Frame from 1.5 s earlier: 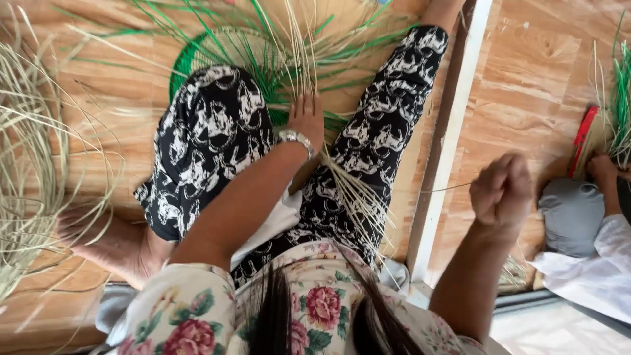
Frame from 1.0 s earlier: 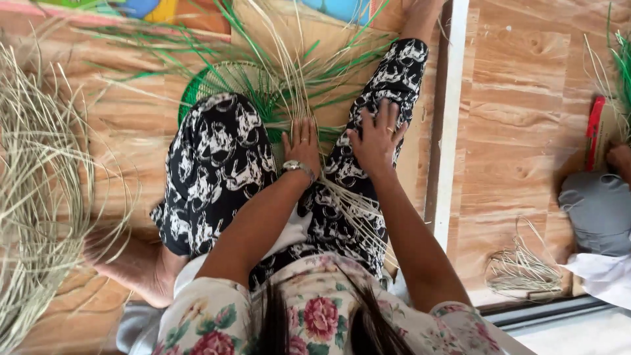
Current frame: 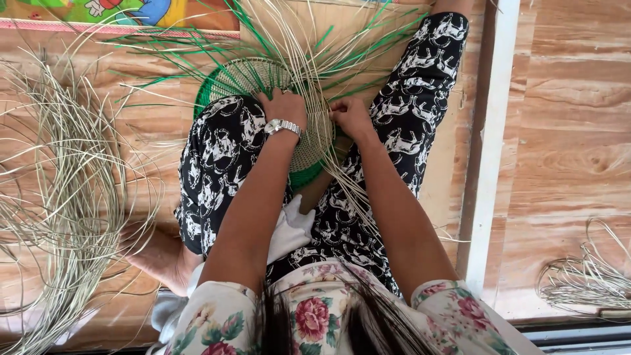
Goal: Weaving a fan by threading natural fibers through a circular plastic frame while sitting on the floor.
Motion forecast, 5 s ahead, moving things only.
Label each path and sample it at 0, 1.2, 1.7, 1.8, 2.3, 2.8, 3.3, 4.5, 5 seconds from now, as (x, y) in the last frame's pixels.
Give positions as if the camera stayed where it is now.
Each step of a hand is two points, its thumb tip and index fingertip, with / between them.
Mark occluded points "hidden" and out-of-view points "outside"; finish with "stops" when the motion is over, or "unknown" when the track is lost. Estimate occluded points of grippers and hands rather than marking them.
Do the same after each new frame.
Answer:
round green and cream woven fan: (276, 122) (273, 122) (271, 121) (269, 119) (266, 114) (268, 112) (270, 115) (265, 112) (265, 113)
left hand: (294, 115)/(298, 119) (193, 141)/(193, 139) (193, 148)/(194, 146) (193, 148)/(193, 147) (190, 148)/(192, 145) (181, 149)/(180, 152) (180, 152)/(180, 153) (304, 98)/(314, 98) (321, 73)/(325, 73)
right hand: (330, 114)/(330, 109) (338, 115)/(337, 108) (301, 108)/(305, 107) (299, 106)/(302, 105) (296, 83)/(300, 84) (300, 112)/(294, 107) (306, 121)/(308, 121) (380, 67)/(367, 66) (357, 87)/(356, 86)

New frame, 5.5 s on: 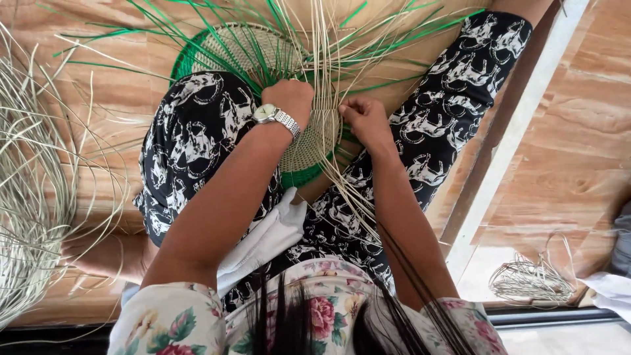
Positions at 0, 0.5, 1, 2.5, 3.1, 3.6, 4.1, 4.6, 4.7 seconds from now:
left hand: (299, 103)/(298, 113) (289, 99)/(283, 110) (168, 126)/(167, 117) (156, 122)/(150, 121) stops

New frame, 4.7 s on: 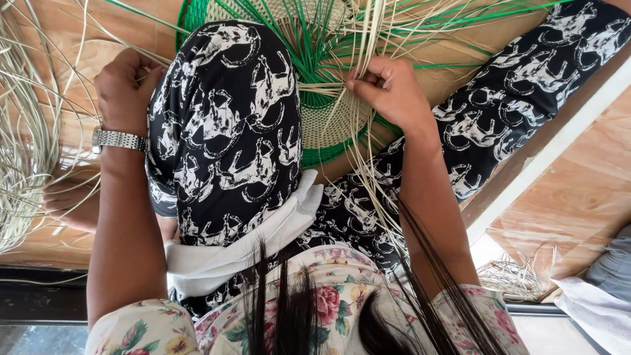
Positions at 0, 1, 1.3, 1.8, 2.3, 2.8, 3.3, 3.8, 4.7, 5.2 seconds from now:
round green and cream woven fan: (295, 69) (290, 68) (289, 69) (305, 74) (311, 97) (306, 103) (311, 101) (314, 95) (312, 90) (305, 90)
left hand: (159, 70)/(152, 70) (157, 71)/(152, 71) (155, 70)/(151, 70) (154, 67)/(152, 66) (132, 46)/(139, 38) (147, 84)/(144, 72) (140, 113)/(145, 103) (279, 46)/(298, 31) (446, 54)/(441, 63) (376, 63)/(375, 68)
right hand: (349, 84)/(348, 87) (354, 66)/(349, 71) (349, 61)/(351, 65) (383, 111)/(388, 106) (408, 126)/(398, 100) (389, 131)/(393, 120) (401, 101)/(390, 93) (393, 70)/(397, 79) (393, 84)/(393, 95) (386, 78)/(386, 92)

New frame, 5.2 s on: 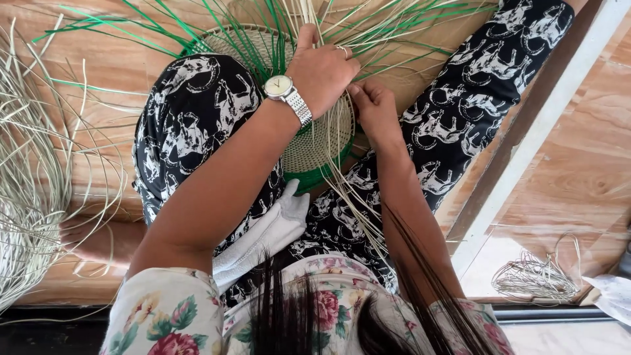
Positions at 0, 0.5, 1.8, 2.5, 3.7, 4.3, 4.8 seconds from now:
left hand: (339, 74)/(338, 79) (355, 88)/(352, 74) (441, 71)/(430, 90) (481, 50)/(469, 74) (584, 15)/(512, 36) (349, 75)/(350, 79) (348, 83)/(350, 86)
right hand: (350, 87)/(352, 99) (354, 97)/(347, 94) (357, 97)/(355, 91) (349, 106)/(355, 89) (344, 97)/(348, 82) (349, 90)/(347, 97) (352, 95)/(351, 94)

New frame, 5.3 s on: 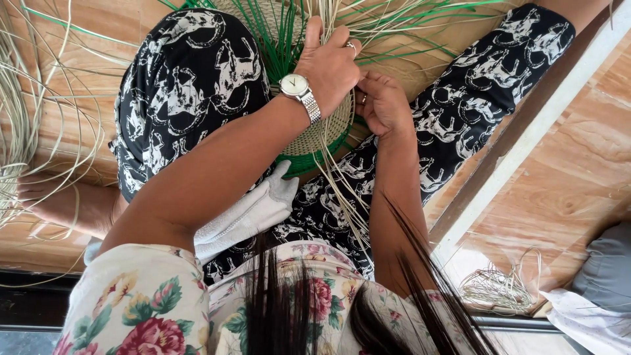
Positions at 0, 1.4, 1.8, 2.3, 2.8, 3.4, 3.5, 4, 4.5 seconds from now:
left hand: (345, 74)/(343, 84) outside/(488, 28) (341, 62)/(338, 73) (361, 76)/(361, 83) (420, 10)/(414, 27) (336, 71)/(340, 78) (335, 70)/(340, 78) (353, 75)/(345, 79) (390, 45)/(375, 66)
right hand: (356, 80)/(354, 79) (357, 75)/(362, 64) (353, 73)/(354, 85) (356, 87)/(350, 85) (356, 72)/(357, 81) (351, 76)/(351, 80) (349, 75)/(353, 79) (351, 85)/(350, 79) (344, 74)/(360, 79)

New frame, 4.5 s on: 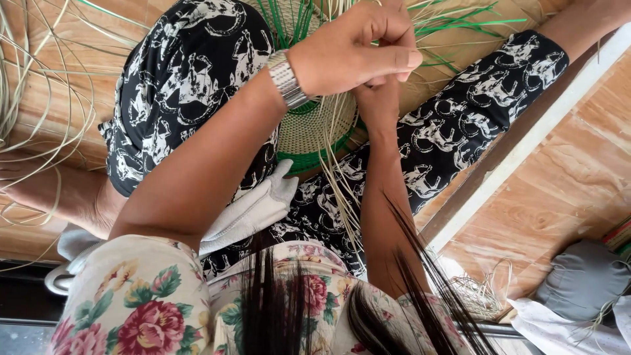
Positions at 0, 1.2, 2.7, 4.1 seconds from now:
left hand: (419, 58)/(401, 76) (344, 76)/(339, 58) (313, 79)/(317, 83) (302, 63)/(310, 56)
right hand: (354, 78)/(369, 85) (359, 74)/(357, 80) stops

